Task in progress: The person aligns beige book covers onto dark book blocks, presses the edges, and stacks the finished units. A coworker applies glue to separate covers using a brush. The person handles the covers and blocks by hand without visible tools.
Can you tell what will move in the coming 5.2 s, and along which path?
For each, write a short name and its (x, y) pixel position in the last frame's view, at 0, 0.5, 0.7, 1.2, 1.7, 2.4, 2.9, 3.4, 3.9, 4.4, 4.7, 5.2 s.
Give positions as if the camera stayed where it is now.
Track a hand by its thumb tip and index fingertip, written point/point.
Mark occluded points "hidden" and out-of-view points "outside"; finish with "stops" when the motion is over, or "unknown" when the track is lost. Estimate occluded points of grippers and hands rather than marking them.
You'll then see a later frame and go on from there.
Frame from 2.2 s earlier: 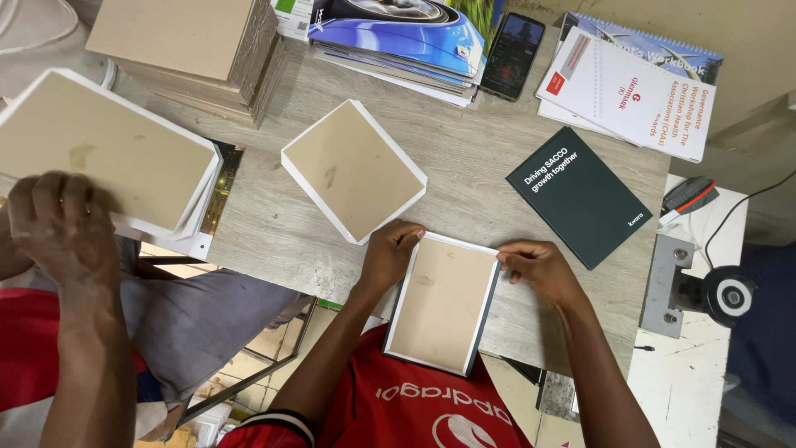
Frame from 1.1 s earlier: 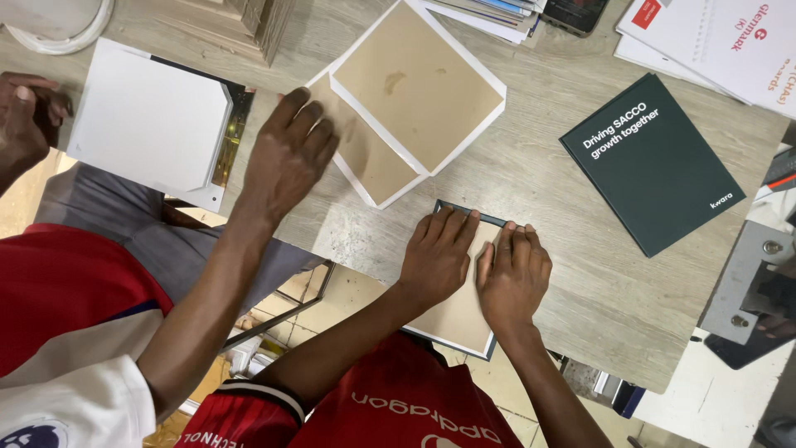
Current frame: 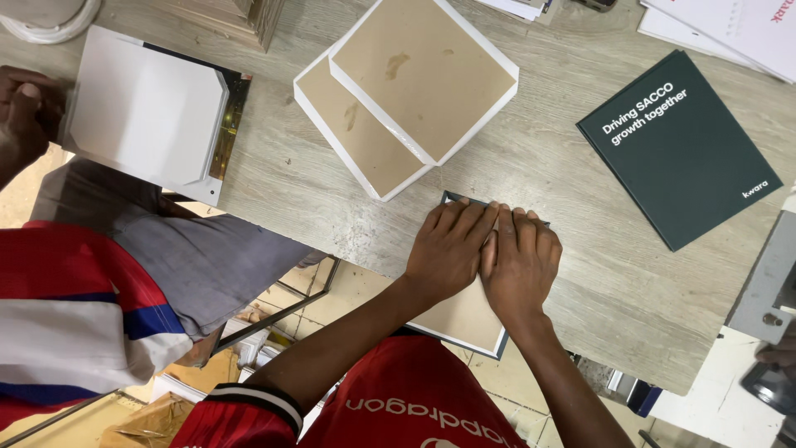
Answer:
beige cover board with dark green wrap: (470, 289) (472, 292) (477, 292) (477, 289) (478, 285) (478, 277) (480, 280) (493, 297) (506, 302) (520, 295) (693, 153) (697, 151)
left hand: (482, 239)/(497, 207) (480, 258)/(477, 216) (481, 258)/(470, 215) (477, 258)/(470, 216) (475, 258)/(468, 215) (474, 254)/(464, 215) (476, 254)/(465, 213) (499, 228)/(479, 209) (498, 222)/(490, 237) (501, 213)/(493, 240) (429, 192)/(446, 192) (309, 132)/(299, 108)
right hand: (494, 230)/(503, 206) (502, 247)/(510, 225) (516, 250)/(520, 230) (509, 250)/(503, 227) (527, 255)/(523, 238) (524, 221)/(564, 243) (506, 224)/(545, 249) (547, 229)/(551, 232) (572, 252)/(566, 278) (609, 287)/(592, 270) (756, 253)/(774, 270) (727, 237)/(716, 252)

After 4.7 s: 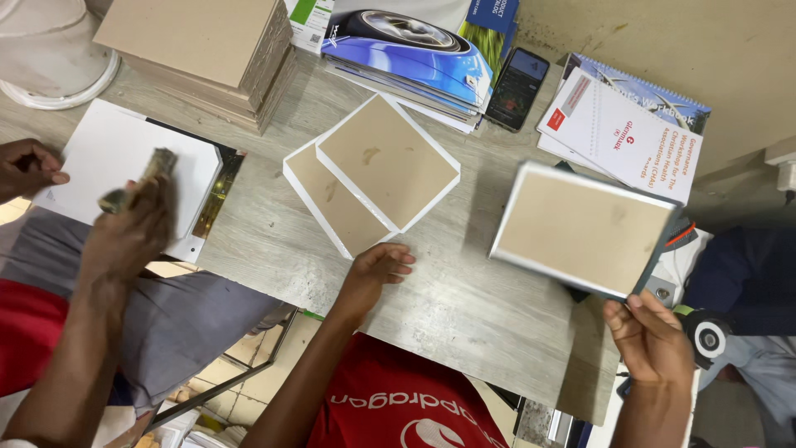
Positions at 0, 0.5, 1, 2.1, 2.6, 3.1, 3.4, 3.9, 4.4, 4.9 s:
beige cover board with white flaps: (338, 204) (338, 204) (344, 208) (473, 304) (451, 328) (458, 291) (460, 301) stops
left hand: (395, 252)/(408, 252) (293, 200)/(285, 180) (309, 164)/(282, 146) (394, 307)/(397, 287) (432, 286)/(450, 270) (436, 248)/(429, 230) (449, 279)/(430, 241) (474, 285)/(479, 262) (467, 291)/(454, 247) (462, 286)/(446, 250)
right hand: (630, 301)/(643, 313) (612, 291)/(607, 302) (489, 292)/(479, 291) (500, 311)/(491, 270) (483, 320)/(466, 295) (507, 279)/(506, 253) (495, 293)/(502, 268) (481, 279)/(492, 257) (481, 276)/(493, 265) (471, 278)/(483, 266)

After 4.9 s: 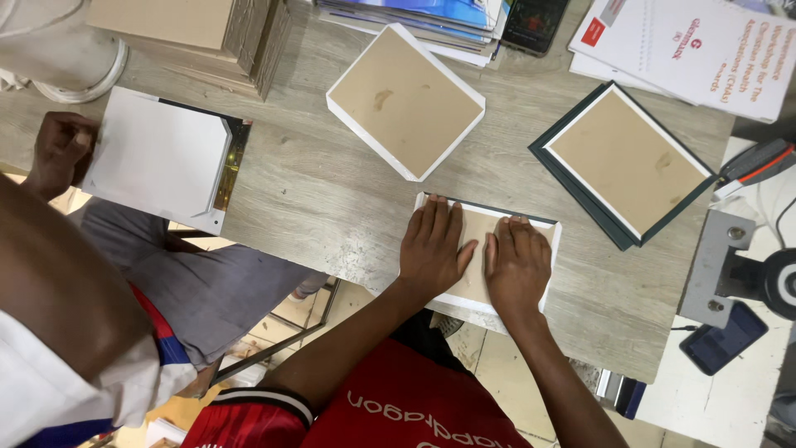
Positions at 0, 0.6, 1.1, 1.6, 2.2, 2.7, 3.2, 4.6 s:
beige cover board with white flaps: (479, 255) (479, 255) (481, 258) (479, 256) (506, 313) (511, 283) (484, 245) (490, 250)
left hand: (478, 243)/(459, 205) (477, 242)/(471, 209) (478, 241)/(460, 203) (474, 241)/(464, 205) (489, 316)/(480, 279) (496, 232)/(491, 238) (485, 238)/(469, 197) (493, 241)/(508, 211)
right hand: (489, 233)/(502, 219) (481, 226)/(497, 199) (490, 235)/(528, 209) (493, 235)/(514, 209) (508, 350)/(495, 335) (525, 257)/(518, 243) (495, 233)/(516, 211) (509, 236)/(534, 214)

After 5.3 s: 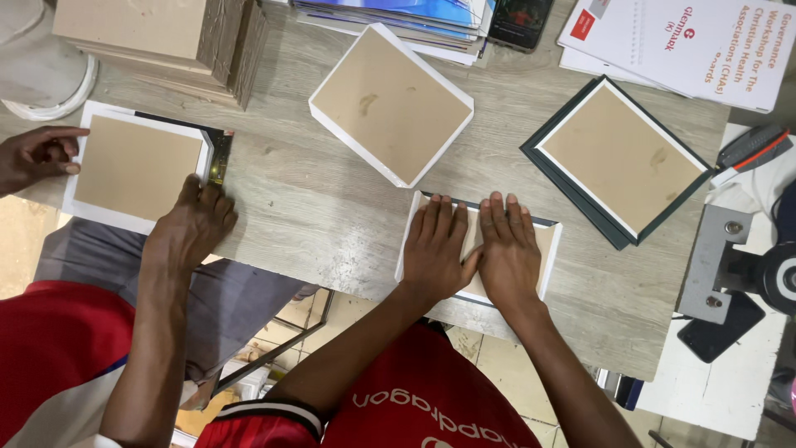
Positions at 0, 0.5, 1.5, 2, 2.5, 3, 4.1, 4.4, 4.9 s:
beige cover board with white flaps: (478, 253) (476, 251) (473, 293) (545, 295) (512, 337) (525, 352) (523, 365) (521, 362) (522, 369)
left hand: (486, 247)/(463, 206) (487, 247)/(447, 193) (477, 282)/(458, 239) (460, 270)/(449, 237) (507, 265)/(513, 274) (494, 276)/(486, 297) (494, 280)/(492, 295) (489, 284)/(490, 285) (493, 296)/(491, 298)
right hand: (487, 242)/(483, 203) (495, 230)/(502, 203) (484, 336)/(468, 332) (597, 319)/(575, 331) (536, 291)/(574, 325) (518, 282)/(503, 288) (511, 295)/(497, 297) (504, 298)/(489, 300) (504, 297)/(493, 307)

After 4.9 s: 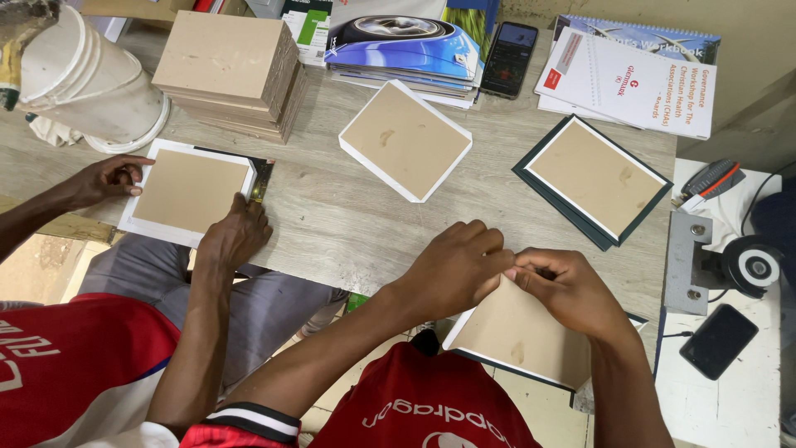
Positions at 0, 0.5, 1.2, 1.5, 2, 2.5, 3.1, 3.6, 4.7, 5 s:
beige cover board with white flaps: (529, 330) (539, 340) (546, 335) (545, 333) (521, 327) (500, 291) (449, 280) (429, 287) (445, 268) (447, 273)
left hand: (499, 267)/(498, 271) (507, 280)/(504, 278) (504, 280)/(507, 281) (500, 275)/(506, 279) (510, 275)/(514, 278) (438, 256)/(449, 243) (443, 248)/(443, 261) (414, 225)/(440, 220) (399, 207)/(413, 230) (414, 210)/(428, 220)
right hand: (508, 271)/(500, 280) (512, 277)/(497, 283) (510, 283)/(493, 285) (510, 283)/(493, 285) (517, 283)/(513, 293) (575, 237)/(566, 242) (454, 243)/(457, 247) (430, 232)/(411, 224) (525, 243)/(507, 234) (506, 239)/(502, 234)

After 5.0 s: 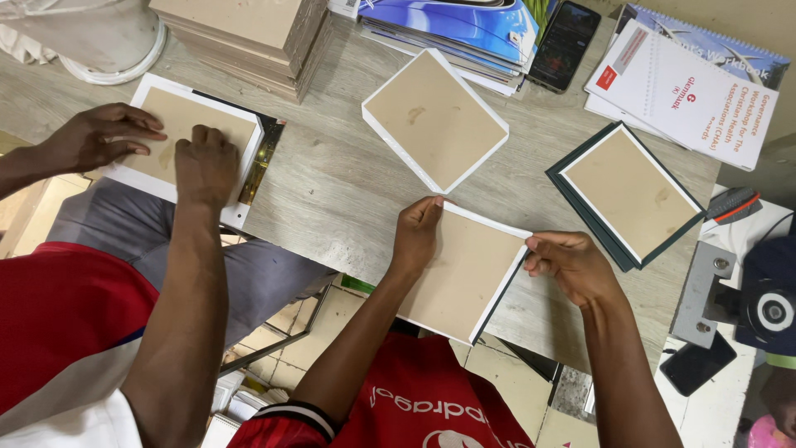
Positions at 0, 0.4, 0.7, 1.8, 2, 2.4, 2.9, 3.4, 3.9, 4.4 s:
beige cover board with white flaps: (461, 270) (474, 278) (479, 276) (478, 277) (475, 282) stops
left hand: (435, 198)/(449, 211) (451, 198)/(462, 198) (453, 220)/(458, 205) (474, 239)/(485, 215) (476, 241)/(485, 218) (476, 244)/(486, 220) (474, 243)/(472, 221) (476, 242)/(487, 214) (491, 246)/(492, 222) (485, 259)/(469, 215)
right hand: (530, 245)/(526, 239) (532, 233)/(532, 226) (533, 226)/(532, 219) (495, 237)/(504, 222) (484, 231)/(496, 208) (484, 233)/(493, 215) (476, 240)/(485, 214) (495, 248)/(506, 224) (490, 239)/(495, 213) (486, 248)/(509, 222)

